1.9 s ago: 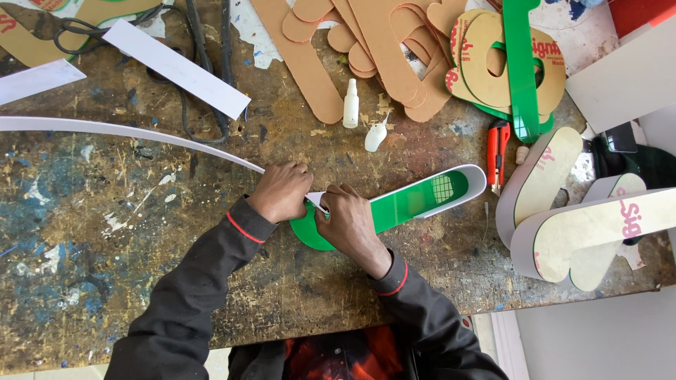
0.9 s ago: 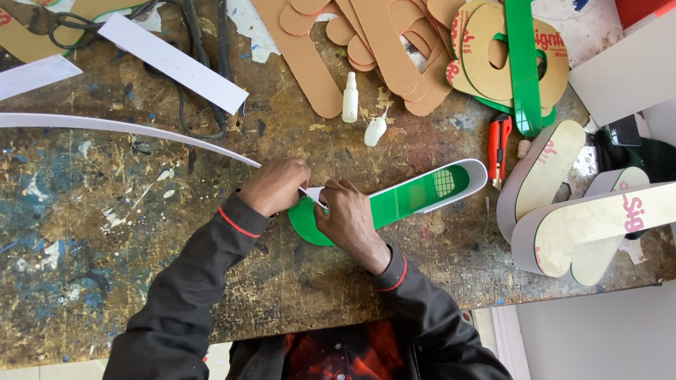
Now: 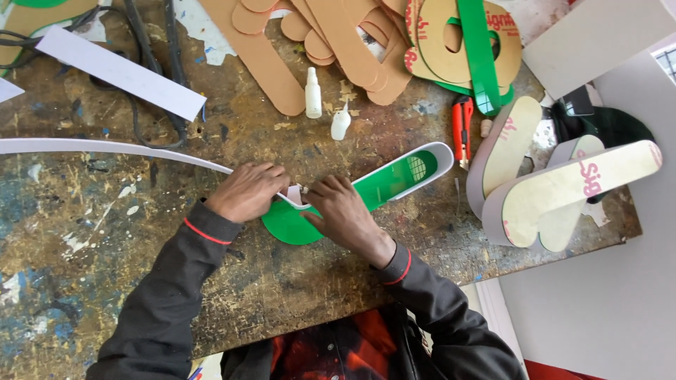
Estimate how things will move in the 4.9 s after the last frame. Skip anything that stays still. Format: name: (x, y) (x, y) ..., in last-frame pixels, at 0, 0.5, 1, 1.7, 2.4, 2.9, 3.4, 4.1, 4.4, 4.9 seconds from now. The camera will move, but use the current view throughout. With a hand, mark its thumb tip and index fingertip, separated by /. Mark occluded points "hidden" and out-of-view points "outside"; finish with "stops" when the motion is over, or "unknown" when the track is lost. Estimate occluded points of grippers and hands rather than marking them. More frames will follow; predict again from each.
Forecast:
green acrylic letter: (361, 194) (369, 204) (363, 207) (366, 209) (336, 228) (352, 241) (359, 231) (363, 223) stops
long white plastic strip: (287, 199) (287, 201) (276, 196) (280, 197) (266, 194) (291, 188) (287, 194) stops
left hand: (269, 189)/(280, 190) (266, 192)/(272, 189) (181, 174)/(163, 170) (207, 182)/(188, 181) (195, 146)/(193, 152) (234, 140)/(234, 138) (259, 172)/(259, 162) (264, 191)/(272, 177) (274, 197)/(277, 176) (269, 192)/(278, 180)
right hand: (302, 216)/(305, 201) (323, 213)/(323, 206) (322, 216)/(321, 210) (325, 216)/(323, 210) (309, 220)/(306, 218) (327, 222)/(325, 223) (322, 216)/(317, 211) (311, 210)/(314, 210) stops

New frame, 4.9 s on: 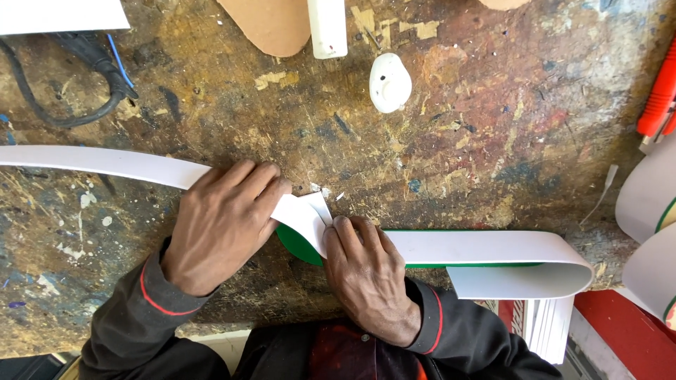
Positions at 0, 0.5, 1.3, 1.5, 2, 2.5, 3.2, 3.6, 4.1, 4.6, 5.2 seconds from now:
green acrylic letter: (408, 264) (406, 257) (401, 244) (402, 244) (401, 242) (399, 238) (400, 229) (397, 224) (389, 212) (385, 207) (384, 206)
left hand: (267, 204)/(276, 191) (275, 191)/(278, 197) (285, 204)/(292, 198) (292, 209)/(292, 196) (293, 211)/(294, 198) (295, 210)/(295, 197) (297, 202)/(292, 201) (303, 212)/(298, 194) (291, 203)/(291, 192) (285, 197)/(286, 189) (276, 202)/(289, 189)
right hand: (329, 240)/(331, 233) (326, 241)/(330, 233) (326, 232)/(329, 228) (326, 236)/(328, 228) (334, 229)/(329, 229) (333, 231)/(327, 227) (317, 232)/(330, 220) (303, 222)/(321, 206) (293, 218)/(319, 206) (298, 216)/(320, 206) (298, 213)/(318, 206)

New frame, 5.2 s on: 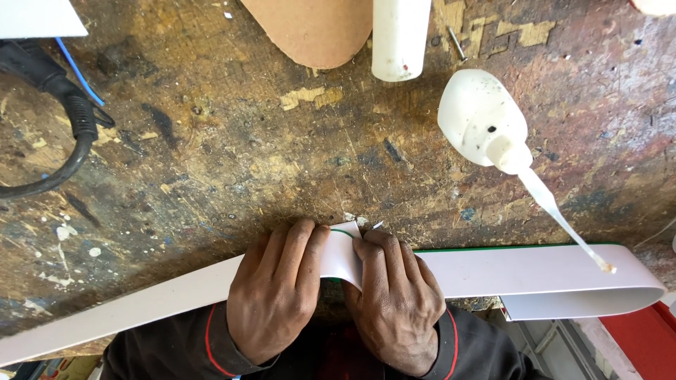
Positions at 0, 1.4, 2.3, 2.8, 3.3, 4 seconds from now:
green acrylic letter: (444, 258) (443, 262) (464, 250) (463, 247) (461, 248) (463, 254)
left hand: (310, 247)/(322, 226) (315, 243)/(320, 230) (337, 239)/(324, 234) (332, 248)/(337, 236) (338, 240)/(329, 234) (331, 241)/(328, 231)
right hand: (341, 267)/(358, 246) (341, 260)/(357, 240) (379, 263)/(371, 247) (379, 274)/(368, 247) (367, 273)/(371, 247) (357, 263)/(366, 242)

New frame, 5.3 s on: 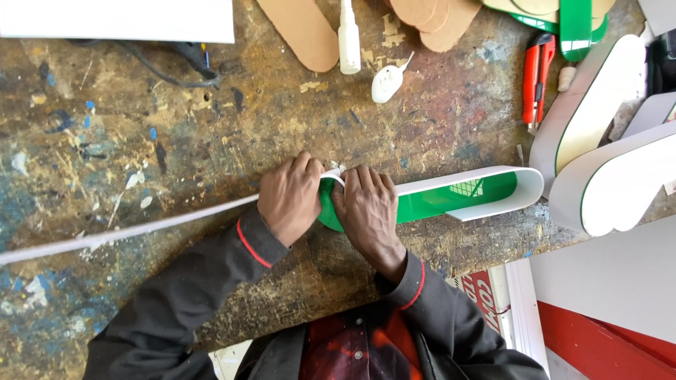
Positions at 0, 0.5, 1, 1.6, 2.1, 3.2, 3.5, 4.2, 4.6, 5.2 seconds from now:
green acrylic letter: (416, 204) (414, 195) (400, 170) (413, 204) stops
glue bottle with long nozzle: (387, 83) (387, 83) (387, 83) (387, 83) (387, 83) (405, 275) (354, 248) (341, 245) (342, 244) (335, 241)
left hand: (306, 184)/(313, 179) (313, 178)/(313, 183) (324, 183)/(319, 173) (312, 196)/(315, 178) (309, 190)/(314, 175) (304, 184)/(311, 173) (309, 189)/(312, 177) (307, 190)/(312, 177) (305, 191)/(312, 178) (303, 186)/(312, 177)
right hand: (339, 183)/(344, 186) (337, 175)/(344, 178) (335, 173)/(342, 172) (337, 181)/(344, 181) (335, 185)/(344, 185) (386, 281)/(416, 269) (342, 259)/(348, 241) (333, 261)/(333, 237) (334, 261)/(335, 237) (330, 257)/(327, 233)

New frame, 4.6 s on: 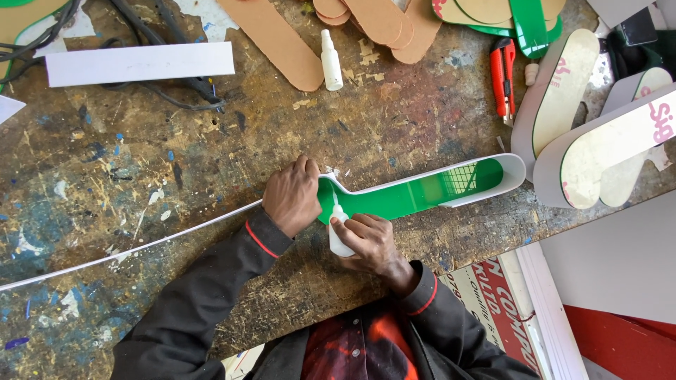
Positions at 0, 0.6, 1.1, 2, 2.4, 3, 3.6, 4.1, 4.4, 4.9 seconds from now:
green acrylic letter: (404, 196) (403, 197) (402, 198) (403, 198) (403, 198) (402, 198) (401, 196) (401, 198) (400, 200) (413, 183)
glue bottle with long nozzle: (341, 234) (334, 232) (335, 230) (337, 240) (335, 237) (333, 230) (398, 233) (386, 118) (380, 116) (380, 118)
left hand: (305, 191)/(310, 179) (303, 187)/(310, 178) (303, 186)/(311, 175) (303, 188)/(310, 174) (306, 187)/(311, 175) (308, 188)/(312, 166) (302, 188)/(310, 166) (299, 189)/(307, 169) (300, 195)/(310, 169) (300, 196)/(313, 178)
right hand: (333, 247)/(332, 226) (329, 243)/(325, 222) (329, 242)/(325, 221) (332, 252)/(329, 232) (328, 249)/(327, 227) (327, 243)/(324, 221) (385, 234)/(405, 225) (375, 127)/(384, 109) (371, 127)/(382, 104) (344, 187)/(350, 178)

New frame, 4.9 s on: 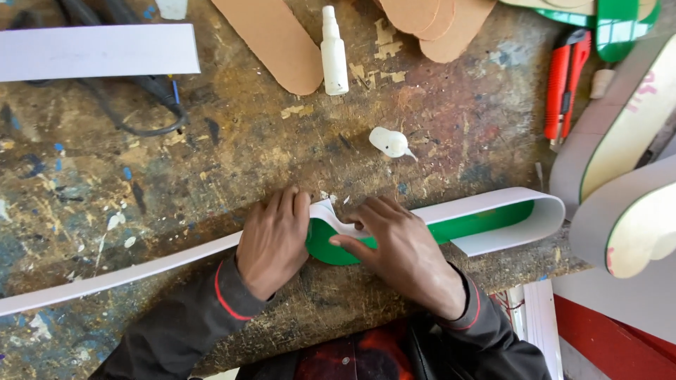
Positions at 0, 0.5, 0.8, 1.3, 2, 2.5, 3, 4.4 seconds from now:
green acrylic letter: (423, 232) (414, 221) (410, 209) (408, 202) (400, 196) (397, 194) (398, 195) (397, 189)
left hand: (286, 225)/(301, 206) (309, 221)/(304, 203) (305, 221)/(308, 198) (306, 216)/(308, 196) (311, 211)/(309, 196) (307, 202)/(307, 192) stops
right hand: (336, 240)/(345, 223) (328, 226)/(341, 211) (334, 222)/(340, 211) (321, 215)/(336, 203) (319, 214)/(337, 207) (317, 212)/(336, 205) (322, 212)/(336, 205) (327, 207)/(336, 202)

